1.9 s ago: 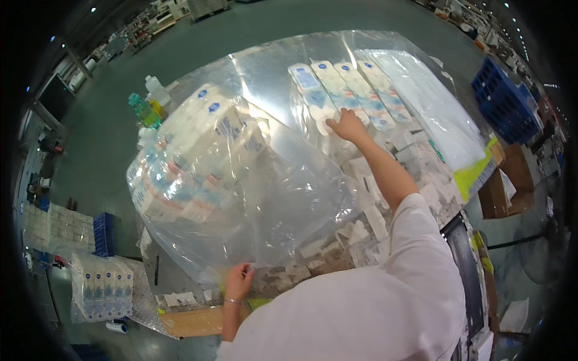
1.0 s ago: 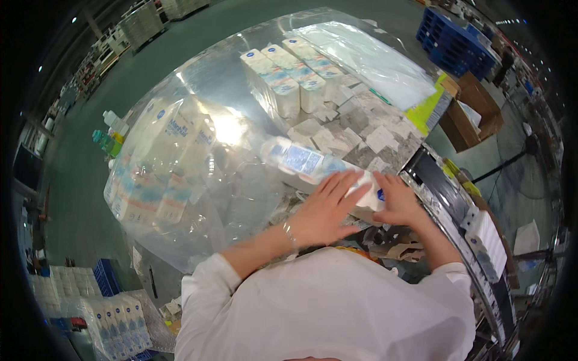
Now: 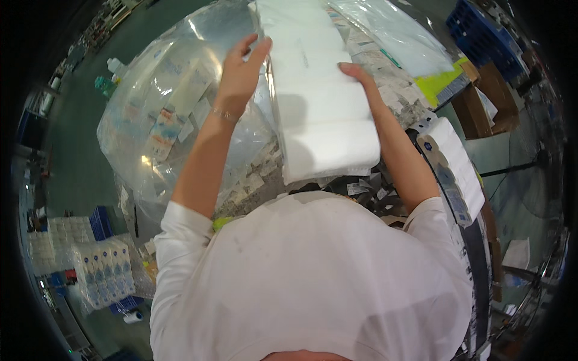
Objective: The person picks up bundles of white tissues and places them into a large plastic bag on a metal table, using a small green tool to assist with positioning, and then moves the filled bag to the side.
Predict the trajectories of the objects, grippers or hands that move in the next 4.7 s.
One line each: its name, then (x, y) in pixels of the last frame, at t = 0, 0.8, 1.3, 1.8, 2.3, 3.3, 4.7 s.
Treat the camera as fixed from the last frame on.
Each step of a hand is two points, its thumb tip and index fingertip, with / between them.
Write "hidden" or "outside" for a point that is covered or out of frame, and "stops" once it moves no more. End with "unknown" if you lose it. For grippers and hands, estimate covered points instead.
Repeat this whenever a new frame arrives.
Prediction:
large clear plastic bag: (176, 117) (173, 112) (168, 115) (194, 125) (190, 117) (190, 117) (181, 107)
wrapped white tissue pack: (316, 95) (287, 155) (188, 117) (194, 111) (194, 111) (194, 111) hidden
wrapped white tissue pack: (452, 171) (452, 171) (452, 171) (452, 171) (392, 72) (427, 64) (180, 111)
left hand: (270, 45)/(258, 35) (146, 169)/(145, 163) (178, 199)/(170, 187) (205, 199)/(208, 202) (304, 129)/(305, 128) (340, 120)/(345, 89) (165, 179)/(155, 162)
right hand: (342, 68)/(322, 68) (299, 106)/(286, 116) (184, 108)/(185, 101) (350, 116)/(348, 116) (377, 103)/(385, 112) (384, 137)/(392, 106) (226, 76)/(235, 66)

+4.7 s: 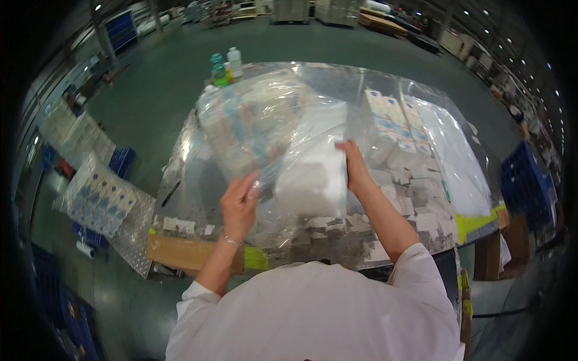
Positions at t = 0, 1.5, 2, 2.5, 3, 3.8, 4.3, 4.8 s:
large clear plastic bag: (271, 140) (263, 153) (266, 153) (280, 144) (267, 150) (289, 145) stops
wrapped white tissue pack: (314, 158) (262, 126) (267, 131) (287, 126) (286, 120) stops
wrapped white tissue pack: (442, 197) (442, 197) (442, 197) (442, 197) (446, 200) (439, 199) (443, 215) (433, 229)
left hand: (249, 192)/(253, 174) (237, 175)/(222, 176) (234, 170)/(233, 170) (247, 171)/(243, 170) (244, 245)/(238, 243) (397, 200)/(396, 209) (399, 215)/(398, 221) (379, 237)/(378, 232)
right hand: (336, 147)/(339, 141) (317, 126)/(332, 114) (327, 179)/(329, 180) (329, 171)/(331, 168) (443, 217)/(442, 218) (422, 224)/(411, 222) (418, 254)/(402, 248) (412, 266)/(395, 257)

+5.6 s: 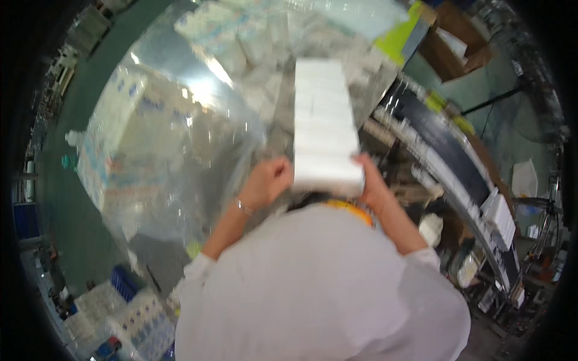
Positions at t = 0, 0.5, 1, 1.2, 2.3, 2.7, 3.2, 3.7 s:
wrapped white tissue pack: (325, 126) (278, 151) (208, 278) (203, 290) (240, 329) (219, 354) outside outside
left hand: (290, 176)/(285, 181) (266, 166)/(270, 172) (236, 211)/(225, 197) (224, 216)/(215, 209) (214, 314)/(205, 300) (194, 336)/(194, 323) (191, 343)/(189, 337) (198, 354)/(197, 350)
right hand: (354, 154)/(337, 158) (336, 154)/(320, 152) (289, 192)/(275, 189) (267, 238)/(265, 239) (255, 162)/(246, 165) (209, 232)/(211, 225) (183, 261)/(187, 255) (174, 270)/(184, 274)

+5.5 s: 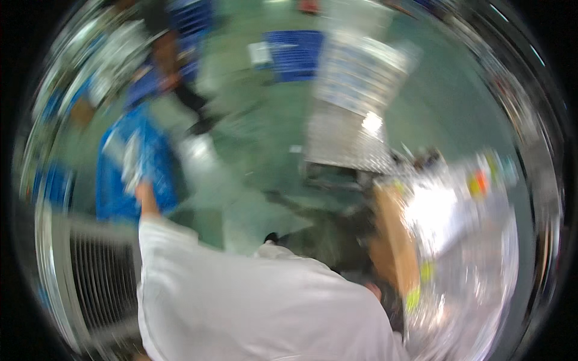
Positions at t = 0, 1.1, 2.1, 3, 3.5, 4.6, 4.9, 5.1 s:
left hand: (149, 177)/(149, 180) (426, 319)/(426, 316) (460, 351)/(449, 354) (453, 357)/(457, 351) (488, 323)/(482, 335) outside outside (453, 339)/(458, 338)
right hand: (364, 287)/(364, 291) outside outside outside outside outside outside outside

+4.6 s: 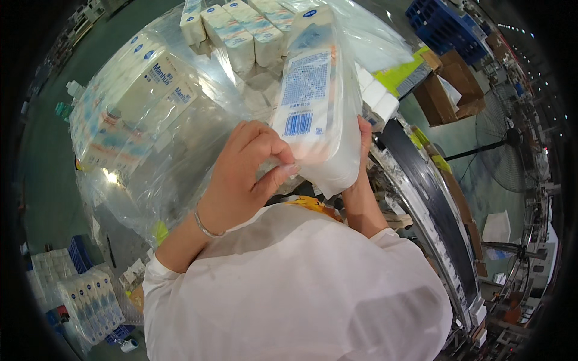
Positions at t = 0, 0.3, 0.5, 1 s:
wrapped white tissue pack: (316, 99) (313, 110) (309, 107) (270, 149)
left hand: (290, 169)/(285, 158) (281, 182)/(277, 175) (236, 189)/(232, 172) (153, 184)/(143, 172)
right hand: (361, 117)/(327, 103) (349, 127)/(324, 122) (352, 125)/(322, 121) (321, 131)/(295, 140)

